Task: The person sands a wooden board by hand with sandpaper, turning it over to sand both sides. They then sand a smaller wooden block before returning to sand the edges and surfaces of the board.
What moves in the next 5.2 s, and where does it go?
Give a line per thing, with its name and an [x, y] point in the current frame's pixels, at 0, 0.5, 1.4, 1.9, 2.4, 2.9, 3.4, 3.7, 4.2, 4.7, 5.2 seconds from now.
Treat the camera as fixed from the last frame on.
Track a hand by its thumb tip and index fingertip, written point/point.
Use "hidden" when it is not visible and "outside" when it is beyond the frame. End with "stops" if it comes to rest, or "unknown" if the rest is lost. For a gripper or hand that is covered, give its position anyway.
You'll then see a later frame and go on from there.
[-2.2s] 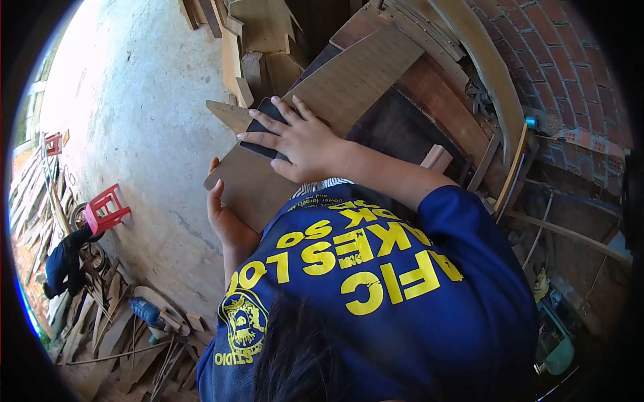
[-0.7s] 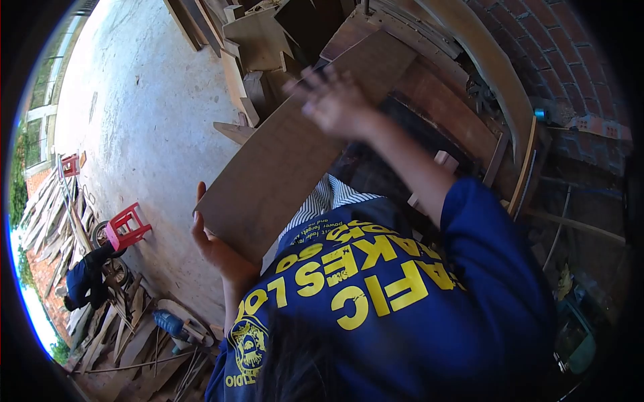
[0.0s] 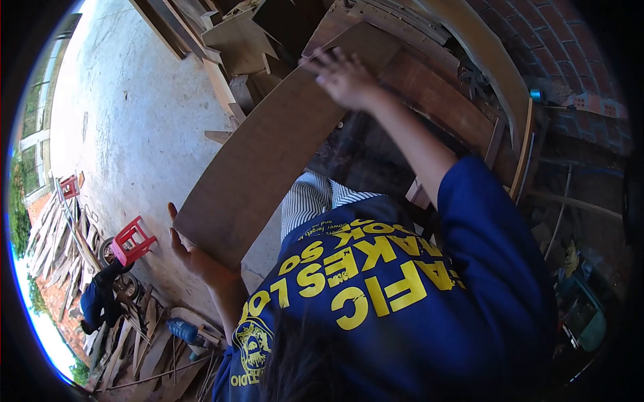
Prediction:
long curved wooden board: [277, 141] [299, 141] [268, 165] [268, 160] [267, 167] [278, 136] [244, 194] [237, 176] [246, 183] [239, 197] [220, 220]
black sandpaper pad: [328, 66] [360, 47] [320, 82] [351, 52] [324, 80] [255, 165] [336, 55] [249, 204] [229, 193] [229, 199] [242, 203]
left hand: [172, 233]/[178, 202] [203, 252]/[196, 230] [189, 243]/[184, 216] [193, 238]/[190, 213] [202, 234]/[200, 220] [215, 220]/[198, 218] [205, 257]/[197, 223] [197, 265]/[197, 222] [213, 267]/[209, 226] [225, 275]/[206, 222] [214, 275]/[179, 226]
right hand: [318, 77]/[304, 60] [348, 53]/[340, 39] [315, 102]/[297, 81] [348, 60]/[340, 45] [322, 96]/[307, 78] [263, 188]/[238, 172] [322, 61]/[319, 43] [267, 239]/[236, 227] [244, 228]/[217, 206] [239, 225]/[214, 198] [257, 235]/[230, 206]

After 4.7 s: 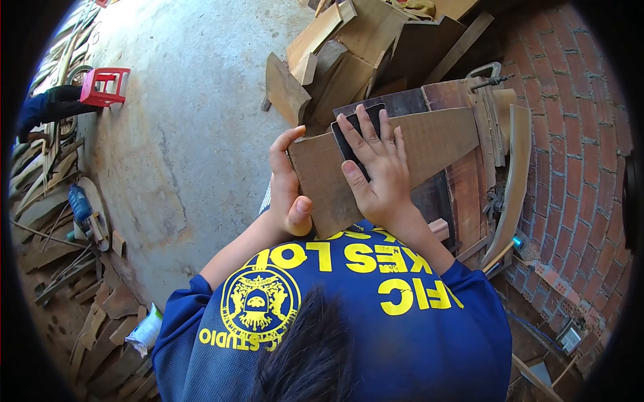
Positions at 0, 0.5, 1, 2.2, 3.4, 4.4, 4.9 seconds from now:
long curved wooden board: [408, 151] [400, 154] [404, 156] [409, 157] [422, 155] [410, 162] [416, 161]
black sandpaper pad: [362, 136] [375, 152] [375, 155] [371, 152] hidden [349, 162] [345, 170]
left hand: [313, 201]/[302, 128] [332, 195]/[285, 105] [324, 191]/[252, 121] [344, 188]/[307, 130] [339, 183]/[309, 138] [289, 150]/[305, 142] [300, 158]/[309, 135]
right hand: [344, 164]/[343, 120] [356, 187]/[353, 141] [358, 187]/[356, 143] [350, 185]/[349, 138] unknown

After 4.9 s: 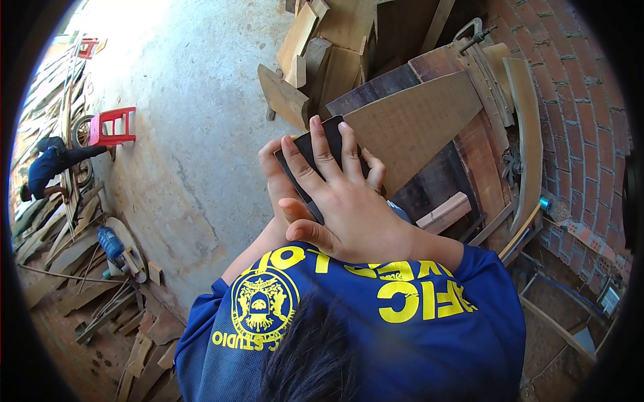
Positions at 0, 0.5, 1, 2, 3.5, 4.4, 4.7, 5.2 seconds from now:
long curved wooden board: [394, 136] [391, 136] [382, 132] [383, 134] [388, 132] [417, 104] [382, 105] [374, 96]
black sandpaper pad: [320, 161] [316, 155] [311, 149] [315, 151] [465, 89] [375, 108] [446, 98] [450, 100]
left hand: [273, 159]/[286, 136] [287, 169]/[287, 133] [287, 180]/[287, 130] [289, 184]/[290, 131] [266, 184]/[273, 138] [227, 108]/[263, 75] [256, 107]/[255, 75] [259, 96]/[254, 60]
right hand: [280, 232]/[289, 143] [281, 243]/[288, 146] [276, 235]/[283, 148] [278, 238]/[289, 147] [449, 85]/[458, 72] [335, 188]/[321, 95] [420, 111]/[424, 75] [424, 133]/[412, 82]

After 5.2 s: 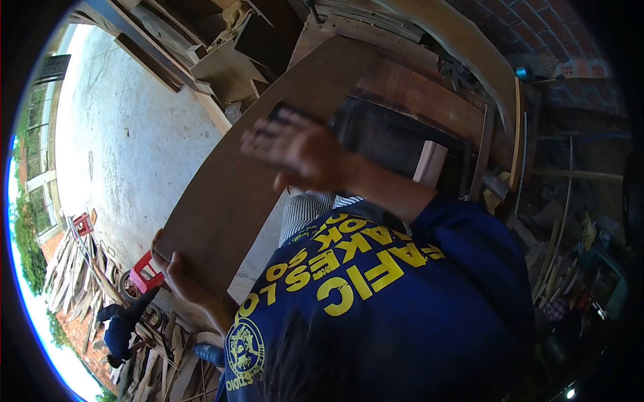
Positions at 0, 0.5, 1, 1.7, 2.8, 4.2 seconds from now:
long curved wooden board: [247, 171] [261, 155] [251, 140] [268, 139] [264, 147] [274, 159]
black sandpaper pad: [284, 126] [362, 53] [258, 160] [257, 166] [211, 218] [341, 48]
left hand: [174, 258]/[162, 230] [181, 263]/[164, 242] [159, 263]/[148, 243] [170, 260]/[153, 238] [182, 266]/[171, 248] [192, 285]/[191, 259]
right hand: [274, 190]/[248, 146] [353, 54]/[345, 42] [251, 250]/[207, 200] [243, 239]/[207, 192] [210, 316]/[168, 255] [329, 51]/[325, 41]

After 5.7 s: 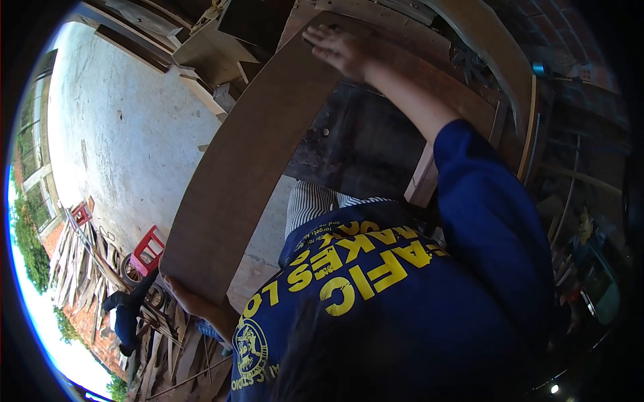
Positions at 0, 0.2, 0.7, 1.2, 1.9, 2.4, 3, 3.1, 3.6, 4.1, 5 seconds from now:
long curved wooden board: [254, 143] [252, 146] [257, 158] [257, 157] [261, 141] [259, 179] [242, 191] [248, 187] [260, 160] [251, 170] [267, 153]
black sandpaper pad: [327, 40] [331, 32] [280, 106] [224, 222] [230, 175] [324, 35] [253, 114] [248, 130] [226, 227] [230, 145] [239, 221]
left hand: [166, 280]/[170, 259] [166, 278]/[168, 258] [182, 274]/[185, 258] [180, 273]/[184, 253] [188, 267]/[192, 246] [198, 272]/[200, 250] [180, 276]/[179, 249] [187, 276]/[186, 251] [180, 279]/[178, 253] [184, 274]/[195, 252] [195, 273]/[205, 248]
right hand: [314, 52]/[305, 32] [313, 45]/[307, 25] [255, 112]/[244, 82] [229, 291]/[192, 252] [230, 229]/[212, 184] [303, 41]/[296, 23] [249, 136]/[228, 120] [286, 60]/[272, 44] [231, 256]/[204, 244] [231, 183]/[227, 172] [248, 258]/[217, 240]

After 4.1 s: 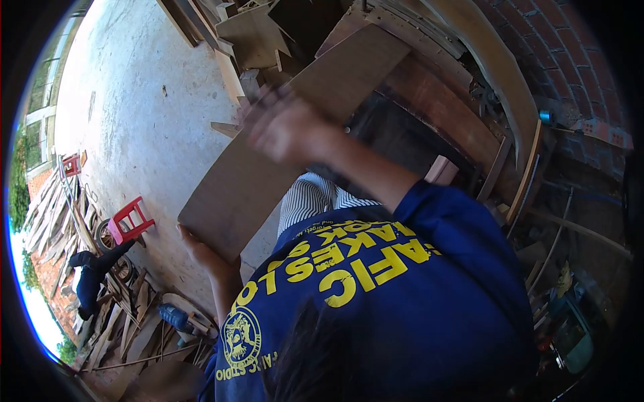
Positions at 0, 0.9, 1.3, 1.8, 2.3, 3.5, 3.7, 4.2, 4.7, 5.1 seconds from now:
long curved wooden board: [277, 141] [294, 130] [286, 141] [290, 131] [305, 107] [294, 126] [292, 146] [285, 151] [268, 167] [282, 161]
black sandpaper pad: [267, 109] [255, 183] [357, 54] [368, 63] [284, 134] [268, 157] [338, 63] [237, 214] [264, 138] [345, 64]
left hand: [177, 227]/[194, 210] [187, 232]/[204, 209] [189, 223]/[207, 210] [188, 217]/[203, 206] [187, 224]/[204, 210] [195, 221]/[211, 204] [206, 224]/[222, 211] [194, 237]/[209, 215] [191, 234]/[207, 209] [196, 240]/[213, 214]
right hand: [258, 143]/[253, 136] [254, 224]/[226, 197] [335, 57]/[335, 39] [351, 66]/[346, 47] [273, 173]/[252, 149] [269, 193]/[244, 166] [323, 77]/[313, 54] [244, 269]/[211, 231] [255, 179]/[243, 140] [312, 76]/[312, 54]

